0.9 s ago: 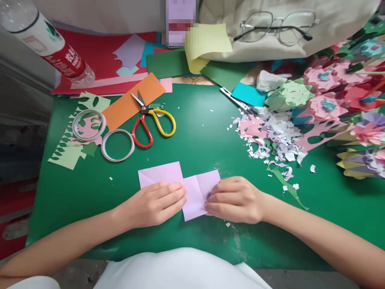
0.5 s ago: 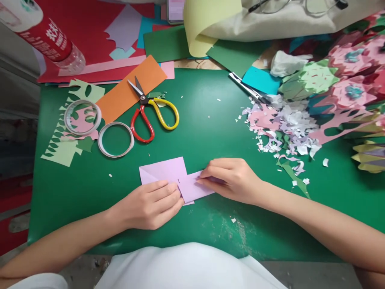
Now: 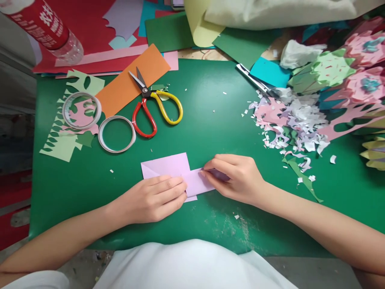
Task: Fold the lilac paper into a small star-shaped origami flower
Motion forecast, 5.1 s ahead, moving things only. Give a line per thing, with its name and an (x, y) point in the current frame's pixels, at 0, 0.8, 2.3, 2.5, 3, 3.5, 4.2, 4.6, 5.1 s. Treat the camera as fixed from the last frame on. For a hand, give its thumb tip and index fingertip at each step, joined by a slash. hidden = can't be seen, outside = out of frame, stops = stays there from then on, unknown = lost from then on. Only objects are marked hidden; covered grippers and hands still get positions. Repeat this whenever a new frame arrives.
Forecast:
lilac paper square: (202, 181) (203, 180) (210, 177) (211, 174) (209, 174) (209, 177) (208, 178) stops
left hand: (180, 197)/(185, 194) (179, 197)/(184, 193) (205, 232)/(206, 181) (205, 232)/(206, 181) (199, 231)/(206, 182) (194, 236)/(206, 190) (179, 212)/(187, 198) (193, 196)/(188, 176) (192, 194)/(190, 181)
right hand: (206, 168)/(208, 174) (206, 168)/(208, 173) (212, 188)/(214, 185) (210, 198)/(210, 187) (216, 196)/(211, 189) (227, 195)/(226, 186) (233, 191)/(232, 191) (204, 194)/(209, 161) (210, 184)/(213, 178)

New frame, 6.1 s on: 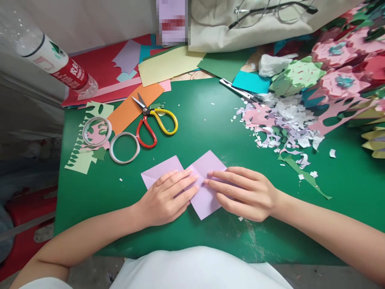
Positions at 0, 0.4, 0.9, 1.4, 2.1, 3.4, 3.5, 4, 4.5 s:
lilac paper square: (205, 185) (204, 188) (205, 187) (201, 192) (199, 187) (198, 185) stops
lilac paper square: (165, 174) (165, 174) (165, 178) (169, 201) (175, 223) (176, 218) stops
left hand: (189, 196)/(198, 187) (187, 198)/(196, 189) (187, 204)/(195, 193) (189, 216)/(195, 203) (182, 205)/(193, 196) (190, 218)/(198, 191) (190, 217)/(197, 190) stops
right hand: (218, 195)/(219, 198) (217, 199)/(218, 200) (229, 207)/(221, 201) (224, 196)/(222, 201) (213, 180)/(216, 186) (211, 178)/(214, 182) (211, 175)/(213, 180) (208, 172)/(213, 177) (208, 172)/(213, 177)

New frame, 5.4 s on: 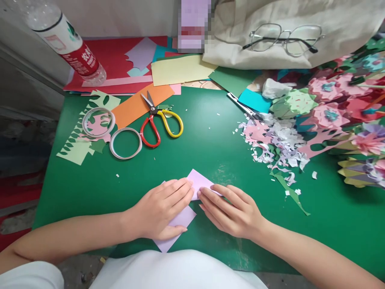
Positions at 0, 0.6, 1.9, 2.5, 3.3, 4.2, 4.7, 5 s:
lilac paper square: (172, 222) (172, 222) (172, 222) (172, 222) (166, 202) (163, 190) stops
left hand: (187, 227)/(194, 192) (185, 229)/(196, 198) (171, 230)/(177, 205) (163, 215)/(171, 203) (163, 188)/(168, 188) (189, 218)/(198, 199) (187, 223)/(199, 200) (187, 222)/(200, 201)
right hand: (202, 200)/(201, 197) (204, 206)/(202, 205) (223, 205)/(225, 194) (209, 204)/(226, 187) (209, 204)/(201, 203) (207, 192)/(206, 191) (209, 186)/(207, 184) (209, 185)/(207, 183)

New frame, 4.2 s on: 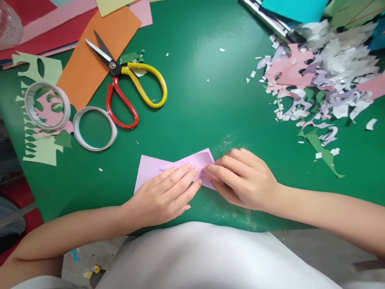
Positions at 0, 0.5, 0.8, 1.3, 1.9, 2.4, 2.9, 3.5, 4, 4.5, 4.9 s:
lilac paper square: (196, 166) (197, 167) (196, 167) (197, 163) (196, 161) (196, 161) (194, 167) (193, 169) (192, 174) (203, 172) (203, 172)
lilac paper square: (158, 177) (156, 176) (156, 176) (154, 171) (152, 170) (152, 170) (152, 170) (152, 170) (152, 170) (169, 146) (170, 147)
left hand: (191, 202)/(200, 180) (190, 206)/(200, 181) (190, 204)/(203, 181) (188, 205)/(197, 176) (187, 208)/(197, 177) (186, 210)/(198, 174) (188, 208)/(194, 175) (178, 190)/(188, 182) (177, 189)/(181, 185) (181, 194)/(193, 175) (184, 198)/(194, 175)
right hand: (209, 172)/(209, 171) (211, 164)/(209, 163) (211, 163)/(208, 161) (216, 157)/(209, 149) (207, 184)/(208, 144) (209, 191)/(210, 134) (208, 187)/(199, 163) (211, 186)/(198, 179) (227, 195)/(215, 188) (216, 199)/(209, 194) (219, 183)/(209, 184)

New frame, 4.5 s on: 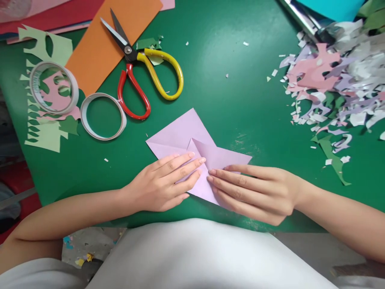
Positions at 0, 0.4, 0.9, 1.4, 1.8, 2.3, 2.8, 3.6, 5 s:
lilac paper square: (211, 170) (212, 170) (203, 162) (199, 162) (198, 161) (198, 162) (198, 162) (202, 157) (202, 158)
left hand: (187, 190)/(200, 172) (190, 194)/(202, 172) (182, 187)/(180, 181) (179, 180)/(175, 177) (185, 188)/(193, 165) (187, 185)/(195, 158) (189, 190)/(193, 160) (186, 191)/(192, 152) (176, 167)/(193, 151)
right hand: (223, 198)/(216, 192) (229, 182)/(219, 183) (201, 146)/(209, 153) (196, 141)/(207, 149) (197, 140)/(207, 148) (199, 140)/(210, 146) (203, 141)/(210, 145) (204, 174)/(201, 168) (204, 183)/(199, 173)

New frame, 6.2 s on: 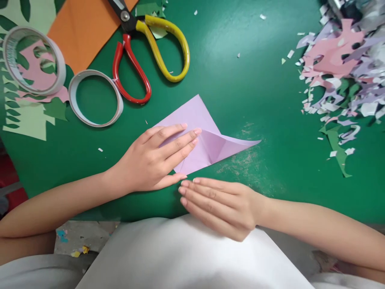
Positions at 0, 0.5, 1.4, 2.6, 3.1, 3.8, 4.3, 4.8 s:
lilac paper square: (210, 149) (211, 150) (208, 149) (210, 160) (204, 159) (204, 153) stops
lilac paper square: (183, 129) (183, 129) (183, 129) (183, 129) (173, 137) (170, 139) stops
left hand: (186, 169)/(195, 143) (186, 170)/(195, 141) (181, 172)/(195, 133) (183, 175)/(186, 165) (183, 171)/(179, 176) (188, 193)/(199, 180) (186, 189)/(202, 175) (186, 190)/(203, 174)
right hand: (193, 209)/(182, 199) (200, 186)/(222, 152) (211, 158)/(228, 136) (219, 177)/(230, 185) (219, 169)/(223, 173) (215, 161)/(222, 165) (216, 159)/(226, 163) (219, 158)/(231, 161)

